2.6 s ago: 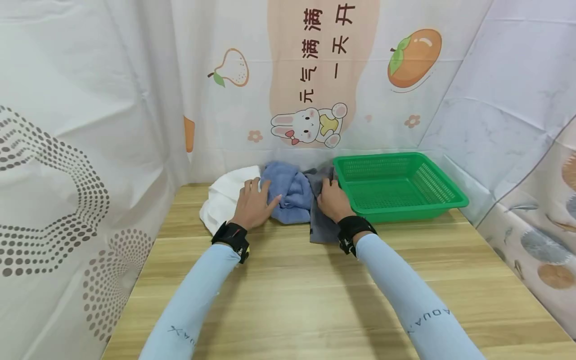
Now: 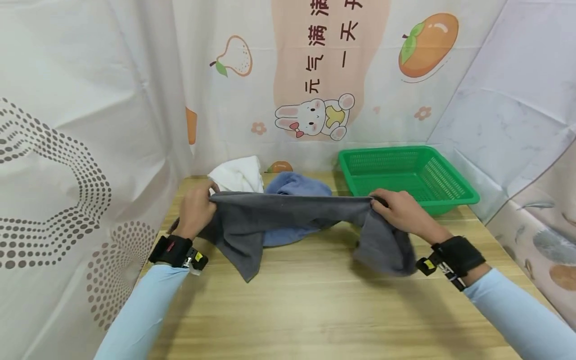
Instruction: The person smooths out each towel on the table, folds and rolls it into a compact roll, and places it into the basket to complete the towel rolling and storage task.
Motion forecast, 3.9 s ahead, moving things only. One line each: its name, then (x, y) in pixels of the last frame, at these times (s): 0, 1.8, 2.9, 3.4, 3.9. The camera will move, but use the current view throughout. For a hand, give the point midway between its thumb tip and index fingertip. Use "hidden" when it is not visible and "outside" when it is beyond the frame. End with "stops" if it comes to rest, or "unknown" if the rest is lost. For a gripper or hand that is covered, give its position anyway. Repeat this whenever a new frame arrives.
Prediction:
dark gray towel: (292, 213) (335, 256) (320, 274) stops
blue towel: (295, 190) (295, 190) (295, 190) (295, 190) (293, 202)
left hand: (218, 199) (187, 222) (194, 268) (210, 258) (204, 259)
right hand: (377, 200) (459, 236) unknown

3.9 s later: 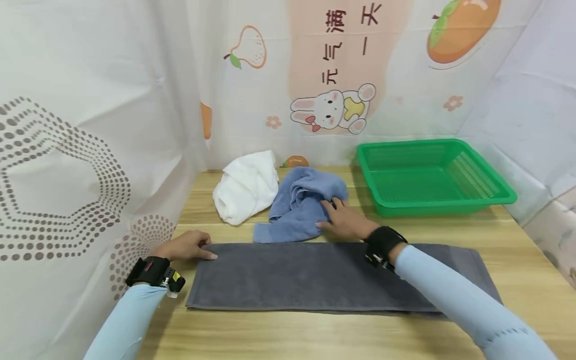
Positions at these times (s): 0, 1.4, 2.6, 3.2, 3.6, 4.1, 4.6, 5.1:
dark gray towel: (335, 278) (353, 284) (338, 277) (330, 273) (333, 260) (342, 261) (340, 260) (339, 254)
left hand: (217, 255) (293, 249) (280, 264) (298, 283) (337, 306) (339, 319) (321, 323) (319, 300)
right hand: (329, 214) (287, 229) (394, 244) (370, 254) (334, 217) (339, 230) (371, 325) (374, 303)

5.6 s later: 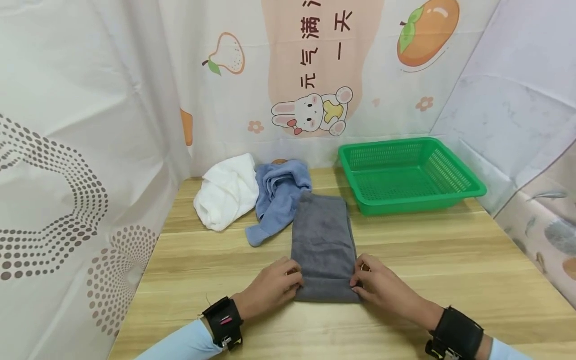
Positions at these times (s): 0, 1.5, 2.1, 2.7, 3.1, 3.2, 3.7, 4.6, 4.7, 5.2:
left hand: (305, 290) (309, 268) (310, 263) (309, 258) (307, 266) (306, 264) (306, 263) (307, 267) (308, 266) (306, 259)
right hand: (358, 292) (353, 268) (352, 268) (350, 261) (349, 269) (349, 270) (351, 263) (347, 253) (345, 256) (342, 257)

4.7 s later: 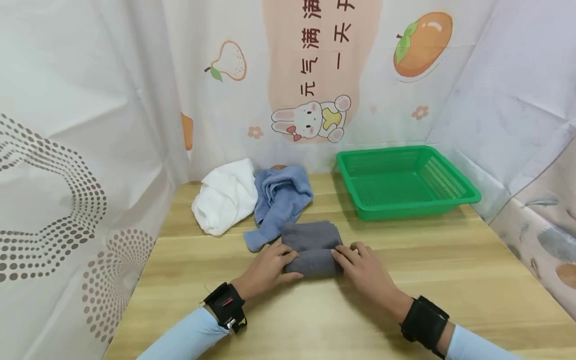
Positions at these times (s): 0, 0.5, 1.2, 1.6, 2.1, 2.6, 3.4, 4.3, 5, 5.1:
dark gray towel: (312, 252) (312, 253) (316, 261) (311, 258) (311, 258) (315, 263) (315, 263) (309, 261) (310, 254) (309, 255)
right hand: (344, 260) (341, 262) (340, 264) (336, 269) (339, 264) (339, 265) (333, 255) (330, 261) (323, 260) (322, 260)

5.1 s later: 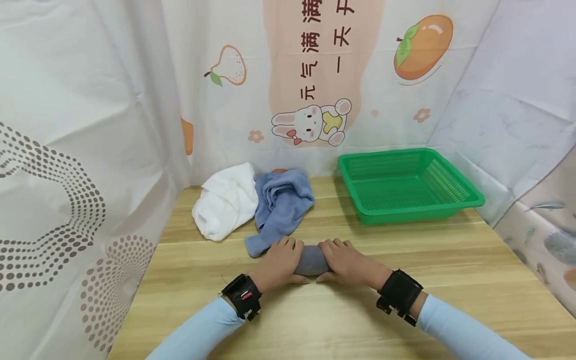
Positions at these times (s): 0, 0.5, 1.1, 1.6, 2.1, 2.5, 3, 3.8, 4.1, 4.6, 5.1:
dark gray towel: (311, 260) (307, 258) (309, 254) (313, 254) (377, 256) (393, 235) (367, 201) (371, 180) (369, 179) (369, 175) (369, 174)
left hand: (310, 267) (309, 265) (308, 262) (311, 254) (354, 221) (366, 230) (370, 235) (376, 232) stops
right hand: (324, 265) (322, 256) (320, 255) (334, 254) (399, 261) (414, 241) (391, 209) (395, 189) (394, 187) stops

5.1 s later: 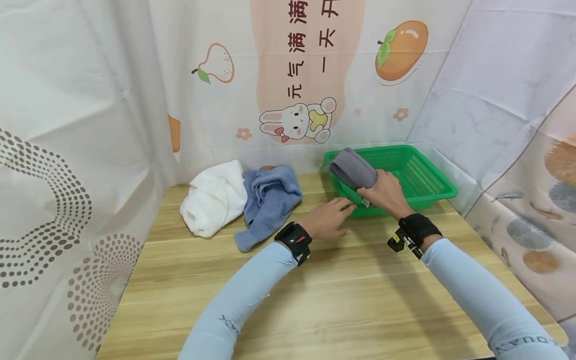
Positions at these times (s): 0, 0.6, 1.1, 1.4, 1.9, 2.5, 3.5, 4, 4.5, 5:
dark gray towel: (354, 170) (353, 168) (352, 167) (352, 167) (351, 167) (350, 171) (349, 176) (348, 178) stops

